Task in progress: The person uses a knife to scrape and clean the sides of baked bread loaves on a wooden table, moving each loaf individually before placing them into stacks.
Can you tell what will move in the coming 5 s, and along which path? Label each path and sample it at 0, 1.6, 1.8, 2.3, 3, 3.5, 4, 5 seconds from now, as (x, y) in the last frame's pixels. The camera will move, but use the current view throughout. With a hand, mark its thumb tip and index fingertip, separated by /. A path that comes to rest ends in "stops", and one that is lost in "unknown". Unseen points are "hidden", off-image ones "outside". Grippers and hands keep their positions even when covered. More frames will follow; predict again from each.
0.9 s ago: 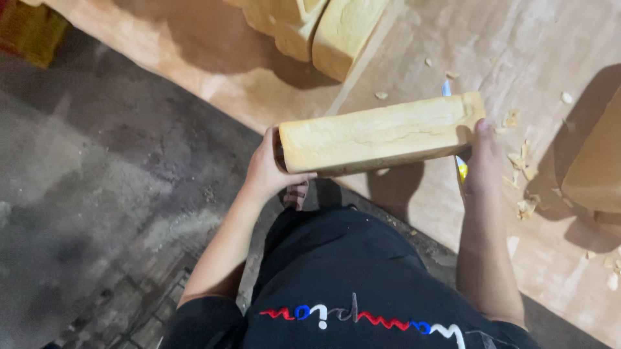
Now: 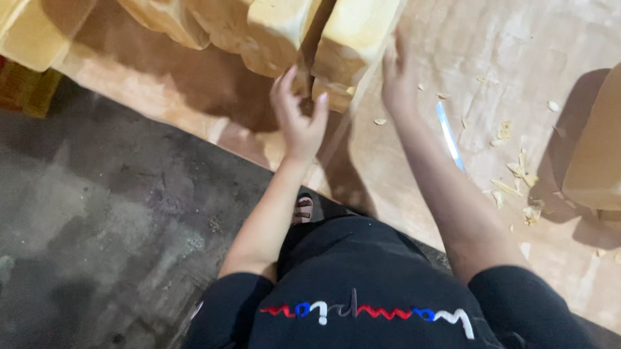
golden rectangular bread loaf: (597, 150) (537, 208) (443, 184) (387, 215) (509, 238) outside outside outside
long knife with green and yellow handle: (450, 141) (450, 141) (450, 141) (399, 170) (468, 183) (512, 181) (476, 224) (487, 239)
left hand: (323, 99)/(293, 75) (406, 179)/(410, 166) (380, 188)/(372, 155) (345, 237)/(304, 149) (416, 267)/(384, 145) (471, 270)/(479, 166) (495, 287)/(499, 178) (473, 286)/(495, 192)
right hand: (386, 49)/(400, 24) (599, 256)/(615, 228) (502, 224)/(513, 210) (419, 184)/(432, 174) (479, 205)/(484, 205) (570, 268)/(584, 240) (571, 309)/(575, 283) (556, 313)/(568, 290)

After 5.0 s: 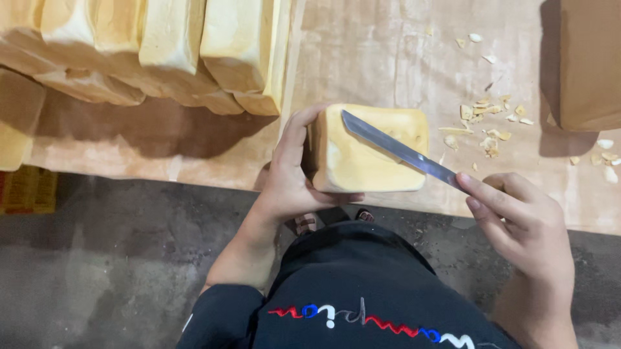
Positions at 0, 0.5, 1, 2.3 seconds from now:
golden rectangular bread loaf: (371, 148) (365, 148) (356, 155) (439, 133)
long knife with green and yellow handle: (427, 165) (518, 142) (482, 119) (434, 153)
left hand: (363, 199)/(328, 110) (357, 198)/(319, 106) (345, 191)/(346, 118) (417, 187)/(392, 88)
right hand: (471, 198)/(464, 172) (512, 189)/(521, 171) (458, 144)/(451, 131) (504, 188)/(483, 150)

